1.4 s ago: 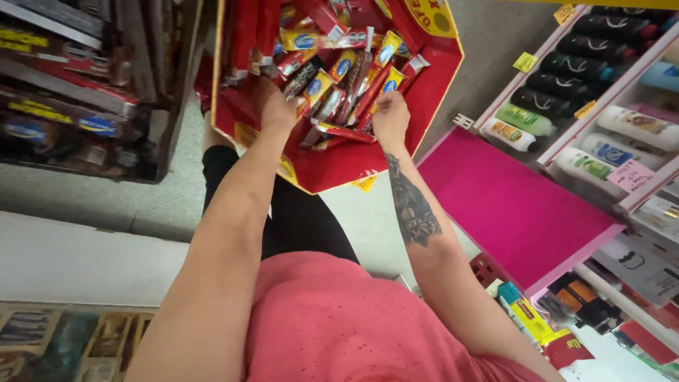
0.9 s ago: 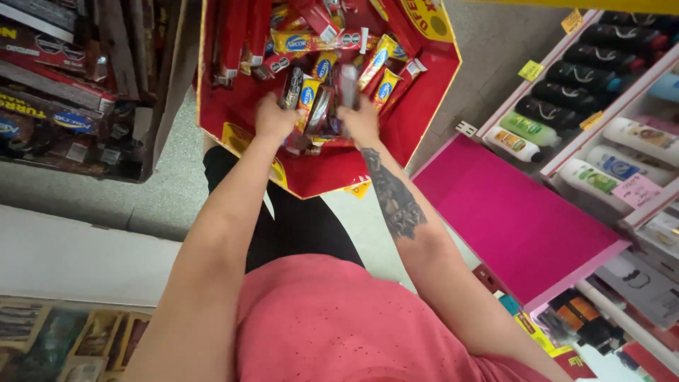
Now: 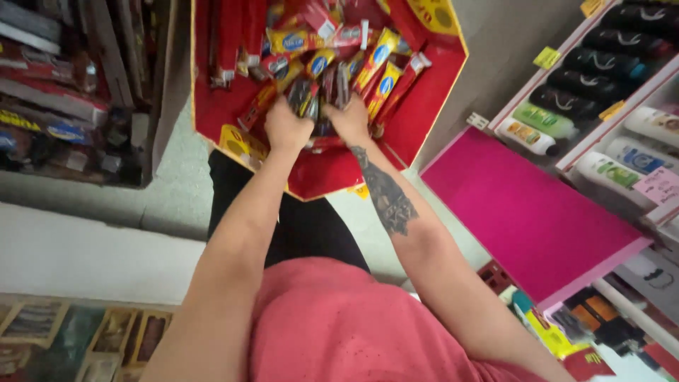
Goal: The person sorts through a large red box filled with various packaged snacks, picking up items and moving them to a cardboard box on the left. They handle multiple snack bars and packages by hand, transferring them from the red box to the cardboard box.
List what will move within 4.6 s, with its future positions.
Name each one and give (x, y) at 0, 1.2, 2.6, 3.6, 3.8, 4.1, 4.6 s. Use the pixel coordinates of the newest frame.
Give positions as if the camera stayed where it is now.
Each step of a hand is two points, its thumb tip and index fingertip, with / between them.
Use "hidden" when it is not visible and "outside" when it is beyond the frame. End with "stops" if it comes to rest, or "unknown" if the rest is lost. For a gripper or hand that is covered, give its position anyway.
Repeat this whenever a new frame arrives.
bunch of dark brown snack bars: (316, 93) (163, 94) outside outside outside outside outside
small bunch of dark snack bars: (236, 40) (236, 40) (246, 19) outside outside outside outside
left hand: (306, 117)/(293, 103) (182, 114)/(193, 47) (12, 121)/(45, 43) outside outside outside outside
right hand: (324, 106)/(336, 100) (341, 135)/(336, 124) (246, 45)/(258, 17) (72, 2)/outside outside outside outside

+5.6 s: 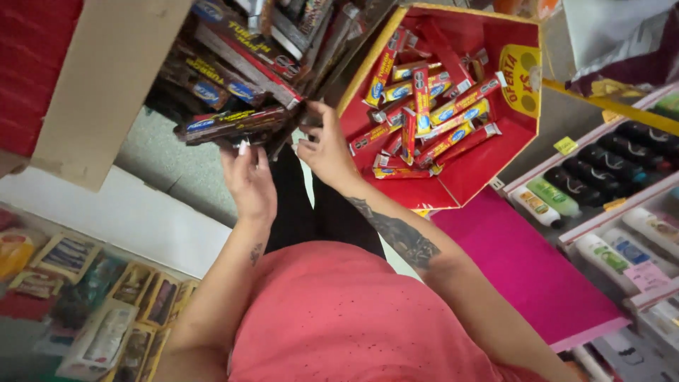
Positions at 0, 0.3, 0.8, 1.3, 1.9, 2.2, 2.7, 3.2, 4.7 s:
dark brown snack bar: hidden hidden (405, 116) (413, 121) (410, 149) (408, 144) (238, 32) (242, 49) (242, 49)
large bunch of red and yellow bars: (433, 111) (433, 111) (433, 111) (433, 111) (433, 111) (433, 111) (433, 111) (433, 111) (446, 118)
left hand: (243, 138)/(232, 137) (264, 159)/(243, 160) (400, 143)/(400, 132) (418, 141)/(402, 133) (388, 186)/(388, 185) (402, 178)/(393, 123) (264, 69)/(236, 30) (418, 118)/(428, 105) (413, 89)/(403, 77)
right hand: (294, 146)/(310, 102) (322, 163)/(335, 128) (409, 178)/(409, 165) (420, 168)/(422, 158) (419, 130)/(417, 124) (418, 123)/(424, 103) (370, 126)/(368, 116) (433, 143)/(434, 137) (457, 145)/(464, 140)

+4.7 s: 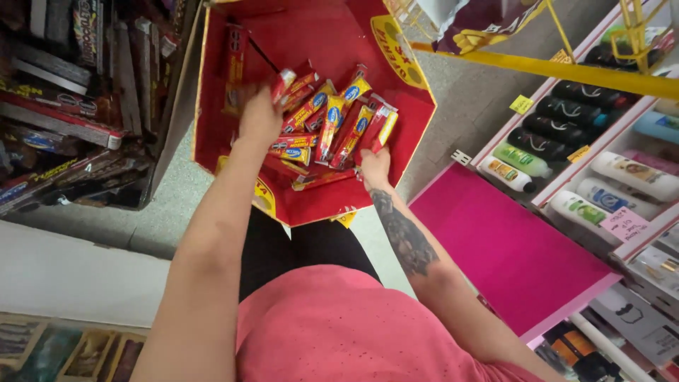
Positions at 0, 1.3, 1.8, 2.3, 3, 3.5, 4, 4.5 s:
large bunch of red and yellow bars: (331, 122) (313, 116) (301, 220) outside outside outside stops
left hand: (280, 100)/(268, 91) (323, 134)/(302, 103) (316, 283)/(290, 223) outside outside outside (276, 169)/(289, 140) (287, 144)/(279, 116)
right hand: (360, 147)/(369, 139) (318, 127)/(320, 111) (297, 272)/(299, 232) outside outside (99, 161)/(101, 131) (329, 163)/(344, 173) (325, 148)/(342, 166)

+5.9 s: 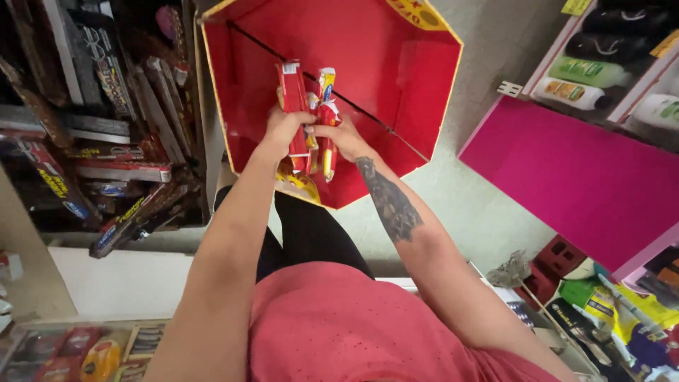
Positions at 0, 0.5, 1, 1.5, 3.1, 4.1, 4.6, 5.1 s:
small bunch of red and yellow bars: (310, 119) (251, 234) outside outside hidden hidden hidden hidden
cardboard box of snack bars: (19, 265) (19, 265) (19, 265) (19, 265) outside outside (53, 126) (65, 39)
left hand: (315, 120)/(304, 105) (247, 263)/(237, 223) outside outside outside outside outside outside
right hand: (300, 132)/(312, 115) (230, 268)/(238, 223) outside outside outside unknown

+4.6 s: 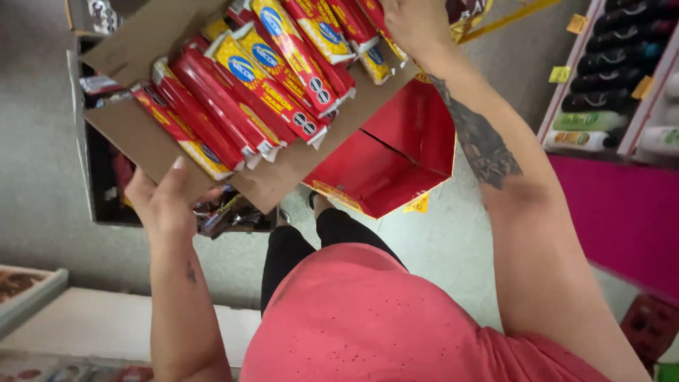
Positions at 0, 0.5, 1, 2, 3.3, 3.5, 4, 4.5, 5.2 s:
cardboard box of snack bars: (255, 85) (251, 69) (263, 74) (276, 87) (275, 75) stops
handful of red and yellow bars: hidden hidden hidden hidden (225, 87) (223, 92) (216, 116) (352, 126) (393, 169)
red and yellow Arcor bar: hidden hidden hidden hidden hidden hidden hidden (443, 90) (406, 87)
left hand: (182, 159)/(176, 144) (184, 123)/(174, 109) (191, 131)/(186, 115) (216, 152)/(191, 139) (241, 103)/(220, 105) (248, 99)/(198, 113) (242, 116)/(233, 101) (361, 133)/(358, 114) (404, 167)/(397, 156)

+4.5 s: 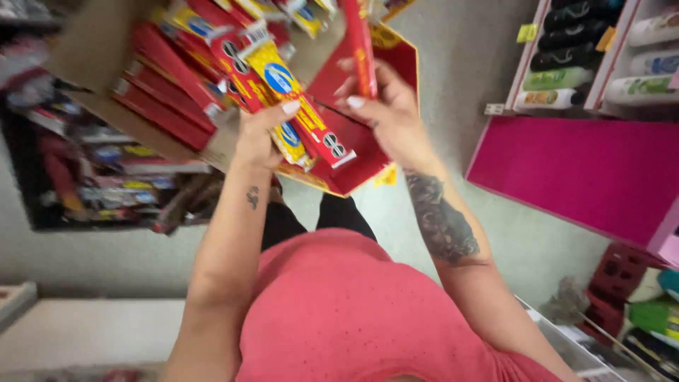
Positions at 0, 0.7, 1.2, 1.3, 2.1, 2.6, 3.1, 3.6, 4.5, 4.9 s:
handful of red and yellow bars: (284, 101) (350, 146) (326, 127) (328, 121) (323, 106) (328, 97) (323, 107) (331, 93) (322, 105) (319, 106)
red and yellow Arcor bar: (361, 48) (357, 57) (346, 37) (346, 35) (360, 25) stops
red and yellow Arcor bar: hidden hidden hidden hidden hidden (333, 84) (344, 51) (351, 49) stops
red and yellow Arcor bar: hidden hidden hidden hidden hidden hidden hidden (334, 83) (331, 75) (324, 71)
left hand: (293, 108)/(292, 87) (360, 143)/(354, 132) (335, 125)/(330, 117) (336, 114)/(330, 112) (325, 89)/(321, 80) (334, 74)/(327, 75) (321, 84)/(315, 85) (330, 89)/(328, 66) (324, 81)/(309, 82) (315, 84)/(311, 83)
right hand: (350, 103)/(346, 66) (364, 87)/(374, 70) (332, 82)/(331, 53) (329, 76)/(331, 48) (352, 59)/(351, 49) (332, 89)/(331, 69) (344, 55)/(349, 42) (337, 92)/(334, 82) (335, 85)/(335, 72) (329, 73)/(332, 67)

